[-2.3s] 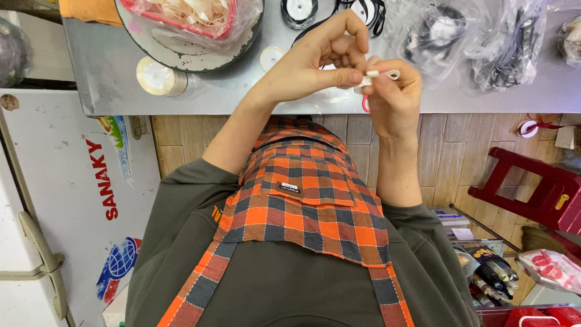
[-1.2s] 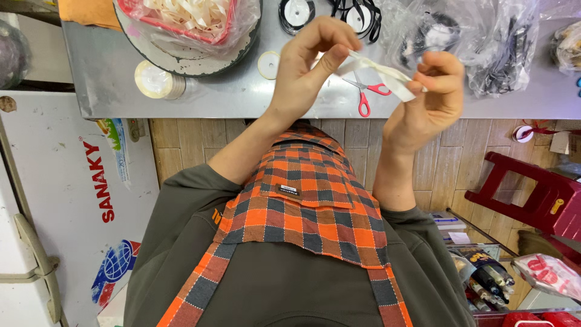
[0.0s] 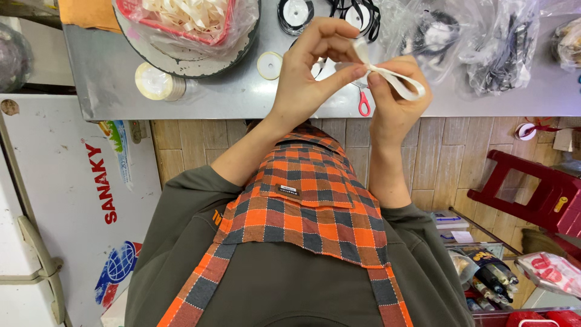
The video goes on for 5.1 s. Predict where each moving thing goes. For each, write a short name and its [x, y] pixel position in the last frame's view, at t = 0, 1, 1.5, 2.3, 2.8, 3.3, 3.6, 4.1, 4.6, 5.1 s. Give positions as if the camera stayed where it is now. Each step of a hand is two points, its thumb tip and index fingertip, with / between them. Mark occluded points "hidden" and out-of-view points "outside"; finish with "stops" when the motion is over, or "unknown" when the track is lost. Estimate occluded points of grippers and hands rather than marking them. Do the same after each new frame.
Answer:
cream ribbon bow: [373, 69] [405, 76] [400, 81] [375, 78] [383, 84] [374, 79] [377, 72] [374, 60] [379, 66] [396, 86]
left hand: [363, 71]/[352, 38] [364, 100]/[377, 49] [372, 81]/[387, 56] [365, 56]/[372, 43] [371, 75]/[370, 66] [363, 70]/[363, 53] [372, 72]/[366, 32] [366, 63]/[352, 31] [368, 71]/[358, 52] [364, 99]/[379, 64]
right hand: [371, 71]/[381, 68] [409, 76]/[411, 76] [396, 80]/[403, 80] [393, 84]/[409, 65] [393, 70]/[400, 66] [407, 66]/[411, 53] [385, 79]/[403, 47] [370, 79]/[389, 53] [398, 70]/[410, 44] [419, 59]/[421, 48]

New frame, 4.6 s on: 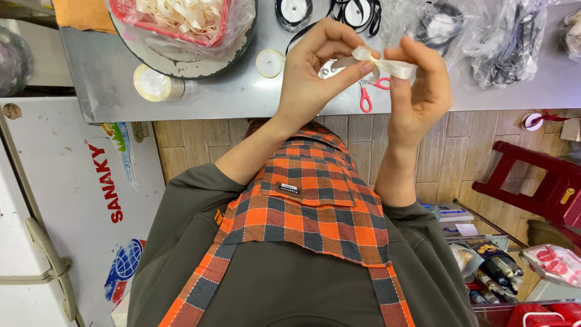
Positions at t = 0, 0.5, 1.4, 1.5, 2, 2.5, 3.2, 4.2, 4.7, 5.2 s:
cream ribbon bow: [377, 63] [395, 83] [369, 80] [369, 80] [373, 81] [376, 79] [367, 80] [358, 90] [374, 60] [384, 64]
left hand: [366, 69]/[355, 49] [361, 97]/[377, 61] [352, 70]/[362, 60] [354, 69]/[360, 60] [363, 75]/[361, 66] [358, 70]/[355, 55] [357, 73]/[344, 70] [352, 82]/[354, 46] [362, 68]/[360, 60] [342, 48]/[343, 51]
right hand: [397, 67]/[408, 39] [418, 54]/[421, 43] [381, 70]/[389, 62] [380, 71]/[389, 62] [390, 69]/[413, 65] [403, 77]/[410, 96] [385, 69]/[402, 109] [368, 102]/[373, 86] [369, 66]/[377, 69] [381, 71]/[388, 67]

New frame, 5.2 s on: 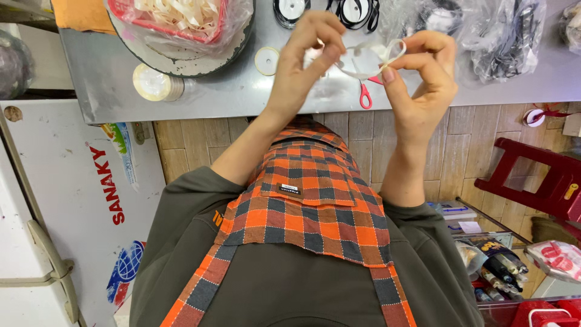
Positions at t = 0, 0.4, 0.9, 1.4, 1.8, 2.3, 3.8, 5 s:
red-handled scissors: [365, 86] [365, 86] [365, 86] [370, 82] [374, 87] [360, 104] [364, 68] [359, 88]
cream ribbon bow: [383, 62] [395, 62] [392, 57] [354, 47] [359, 39] [348, 38] hidden hidden
cream ribbon bow: hidden hidden hidden hidden hidden hidden [292, 88] [358, 57]
left hand: [340, 47]/[342, 49] [363, 85]/[366, 56] [379, 90]/[360, 76] [357, 76]/[356, 66] [354, 70]/[365, 48] [339, 75]/[351, 43] [220, 28]/[208, 31] [352, 46]/[352, 37]
right hand: [380, 69]/[387, 65] [395, 71]/[408, 65] [392, 54]/[402, 55] [367, 98]/[377, 76] [373, 101]/[379, 86] [357, 131]/[349, 96] [372, 84]/[383, 69] [373, 63]/[367, 62]

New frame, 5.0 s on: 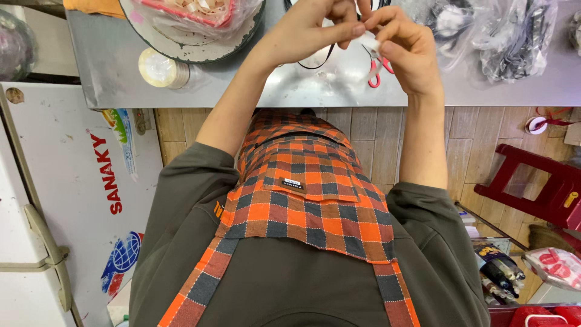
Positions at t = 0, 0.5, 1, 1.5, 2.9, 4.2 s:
cream ribbon bow: [368, 40] [407, 37] [390, 25] [382, 47] [378, 61] [391, 54]
left hand: [362, 30]/[362, 20] [366, 45]/[368, 42] [369, 37]/[379, 27] [367, 55]/[380, 40] [373, 52]/[362, 27] [367, 68]/[366, 26]
right hand: [382, 48]/[376, 48] [460, 32]/[435, 42] [395, 40]/[400, 33] [393, 40]/[386, 39] [380, 69]/[389, 60] [442, 53]/[450, 49]

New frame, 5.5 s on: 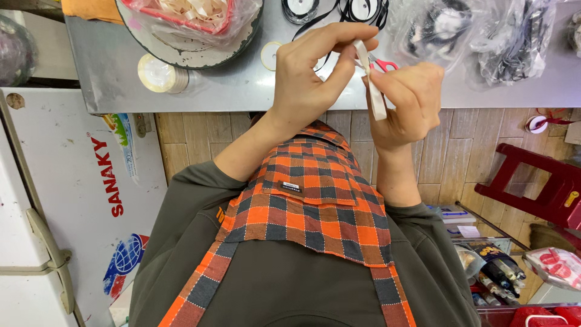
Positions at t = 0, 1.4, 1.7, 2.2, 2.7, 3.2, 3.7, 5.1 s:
cream ribbon bow: [369, 73] [379, 83] [377, 85] [380, 91] [384, 72] [402, 71] [369, 57] [365, 65]
left hand: [353, 48]/[371, 25] [364, 68]/[375, 50] [364, 71]/[376, 59] [364, 81]/[373, 69] [365, 69]/[359, 49] [357, 95]/[346, 55] [352, 56]/[367, 30] [350, 53]/[341, 44]
right hand: [364, 75]/[377, 74] [394, 73]/[397, 62] [391, 70]/[395, 66] [384, 61]/[383, 58] [426, 49]/[441, 67] [418, 39]/[438, 68] [388, 44]/[396, 43] [382, 56]/[405, 77]

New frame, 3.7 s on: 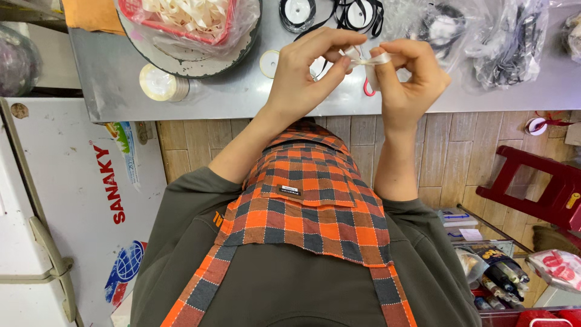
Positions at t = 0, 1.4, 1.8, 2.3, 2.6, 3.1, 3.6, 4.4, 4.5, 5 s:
red-handled scissors: [369, 77] [369, 77] [369, 77] [369, 77] [369, 77] [369, 77] [369, 77] [371, 71] [377, 72] [376, 104]
cream ribbon bow: [363, 61] [359, 69] [363, 61] [365, 73] [375, 69] [369, 63] [359, 80] [354, 39] [359, 36] [361, 40]
left hand: [346, 61]/[359, 35] [344, 57]/[334, 49] [347, 54]/[340, 37] [345, 64]/[335, 25] [357, 82]/[348, 37] [351, 74]/[338, 37] [351, 82]/[345, 45] [345, 74]/[342, 60] [346, 73]/[356, 56] [346, 82]/[360, 56]
right hand: [381, 48]/[389, 47] [376, 60]/[399, 79] [384, 58]/[398, 85] [381, 74]/[411, 40] [392, 50]/[402, 42] [386, 56]/[406, 54] [362, 84]/[367, 78] [369, 88]/[379, 75] [373, 88]/[383, 74] [377, 132]/[365, 98]

